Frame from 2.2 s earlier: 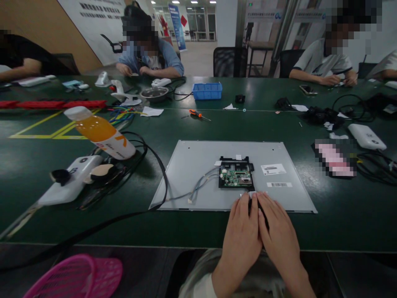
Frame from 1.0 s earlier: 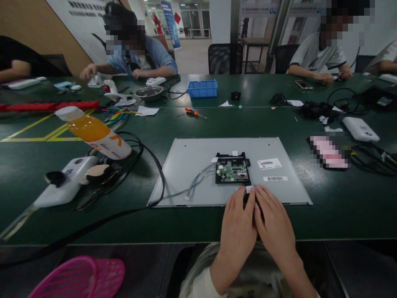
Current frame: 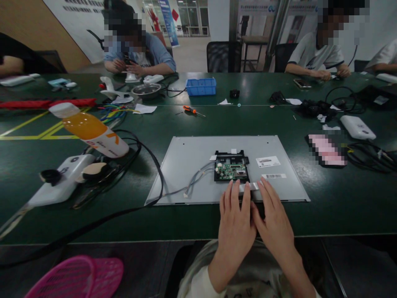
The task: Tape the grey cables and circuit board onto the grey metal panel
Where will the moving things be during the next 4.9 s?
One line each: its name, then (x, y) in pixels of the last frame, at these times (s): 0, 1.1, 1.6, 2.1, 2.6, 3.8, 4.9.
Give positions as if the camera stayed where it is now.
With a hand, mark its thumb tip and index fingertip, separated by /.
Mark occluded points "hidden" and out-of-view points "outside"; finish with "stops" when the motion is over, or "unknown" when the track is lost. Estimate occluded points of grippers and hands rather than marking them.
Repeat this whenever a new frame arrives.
long white tape strip: (249, 187) (255, 187) (257, 193) (271, 178) (272, 174) (279, 174) (279, 174)
left hand: (247, 208)/(249, 186) (249, 210)/(249, 188) (247, 210)/(247, 190) (248, 211)/(245, 188) (249, 211)/(246, 188) (211, 153)/(212, 150) (207, 151)/(207, 152)
right hand: (255, 205)/(257, 183) (266, 205)/(260, 187) (274, 198)/(268, 196) (283, 190)/(275, 180) (265, 193)/(264, 180) (271, 191)/(268, 183) (259, 169)/(254, 154)

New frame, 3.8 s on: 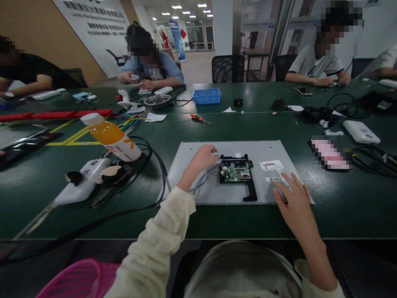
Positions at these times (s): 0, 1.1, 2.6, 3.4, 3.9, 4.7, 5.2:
small white tape piece: (218, 161) (213, 156) (207, 154) (207, 154) (208, 155) stops
small white tape piece: (238, 155) (238, 155) (261, 150) (261, 154) stops
left hand: (217, 156)/(218, 153) (213, 154)/(213, 155) (208, 155)/(212, 154) (208, 154)/(212, 153) (226, 160)/(226, 149) (230, 183)/(233, 155) (229, 184)/(233, 154)
right hand: (275, 192)/(272, 185) (263, 170)/(258, 156) (266, 149)/(262, 146) (265, 150)/(261, 148) (240, 180)/(238, 152) stops

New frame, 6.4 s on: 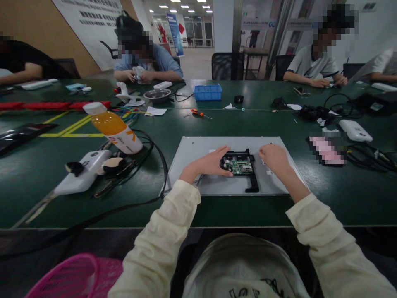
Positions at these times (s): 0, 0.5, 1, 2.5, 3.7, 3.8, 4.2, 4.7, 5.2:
long white tape strip: (283, 168) (283, 168) (283, 168) (283, 168) (282, 166) (280, 166) (272, 166) (272, 169) (272, 170)
small white tape piece: (260, 150) (253, 143) (231, 148) stops
left hand: (232, 176)/(231, 147) (232, 177)/(229, 146) (233, 177)/(231, 148) (232, 177)/(231, 146) (232, 176)/(229, 147) (232, 176)/(229, 147) (231, 165)/(229, 143) (211, 151)/(214, 149) (214, 152)/(215, 153)
right hand: (261, 151)/(262, 154) (254, 144)/(253, 145) (231, 151)/(230, 153) (237, 150)/(231, 148) (275, 166)/(269, 164) (271, 166)/(265, 165) (268, 166)/(260, 160) (267, 168)/(259, 162) (268, 170)/(260, 164)

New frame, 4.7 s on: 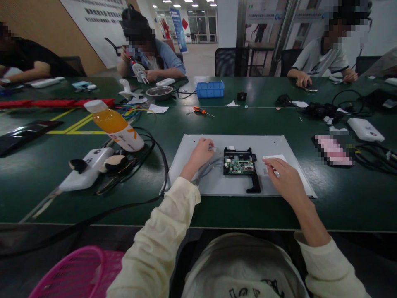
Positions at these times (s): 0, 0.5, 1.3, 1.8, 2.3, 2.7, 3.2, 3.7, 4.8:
long white tape strip: (274, 170) (275, 172) (274, 173) (274, 172) (275, 172) (276, 169) (282, 167) (279, 167) (267, 166)
small white tape piece: (213, 149) (215, 151) (221, 170) stops
left hand: (212, 150)/(215, 147) (215, 151)/(216, 152) (221, 168)/(222, 168) (221, 168)/(223, 169) (221, 169)/(222, 166) (220, 161)/(222, 161) (219, 153)/(221, 157) (223, 151)/(224, 155) (253, 192)/(259, 187)
right hand: (270, 168)/(261, 161) (270, 170)/(262, 164) (271, 172)/(262, 168) (272, 172)/(263, 168) (272, 172)/(263, 167) (275, 170)/(268, 165) (287, 170)/(287, 163) (290, 171)/(287, 164) (283, 166)/(283, 159)

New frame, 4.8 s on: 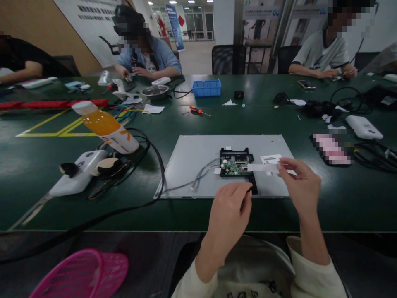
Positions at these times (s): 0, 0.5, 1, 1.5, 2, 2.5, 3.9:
long white tape strip: (264, 168) (262, 183) (258, 181) (254, 181) (251, 181) (250, 181) (252, 183)
left hand: (249, 196)/(256, 190) (261, 203)/(263, 185) (260, 205)/(261, 185) (253, 208)/(259, 183) (254, 207)/(257, 183) stops
right hand: (280, 168)/(280, 161) (267, 178)/(268, 168) (267, 185)/(261, 176) (254, 206)/(255, 181) (254, 205)/(252, 181) (254, 205)/(252, 184) (257, 202)/(251, 185)

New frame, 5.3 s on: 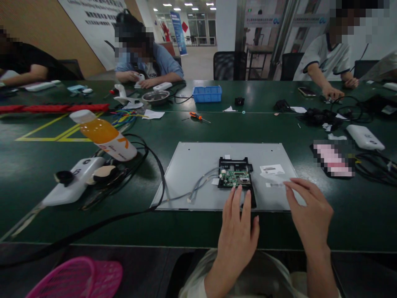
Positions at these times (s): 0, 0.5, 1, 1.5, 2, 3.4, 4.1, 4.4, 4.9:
long white tape strip: (279, 180) (285, 183) (284, 184) (284, 184) (285, 183) (286, 184) (284, 185) stops
small white tape piece: (215, 181) (215, 181) (216, 179) (201, 161) (203, 164) stops
left hand: (252, 218)/(251, 194) (214, 189)/(217, 177) (214, 184)/(217, 182) (198, 165)/(204, 164) (195, 167)/(202, 165) (229, 155)/(234, 153) (230, 150)/(231, 146) (232, 203)/(232, 185) (231, 205)/(228, 185)
right hand: (289, 190)/(283, 184) (288, 196)/(280, 188) (285, 196)/(279, 190) (285, 196)/(279, 190) (284, 196)/(279, 190) (284, 197)/(278, 190) (284, 196)/(278, 184) (280, 197)/(275, 185) (278, 195)/(272, 186)

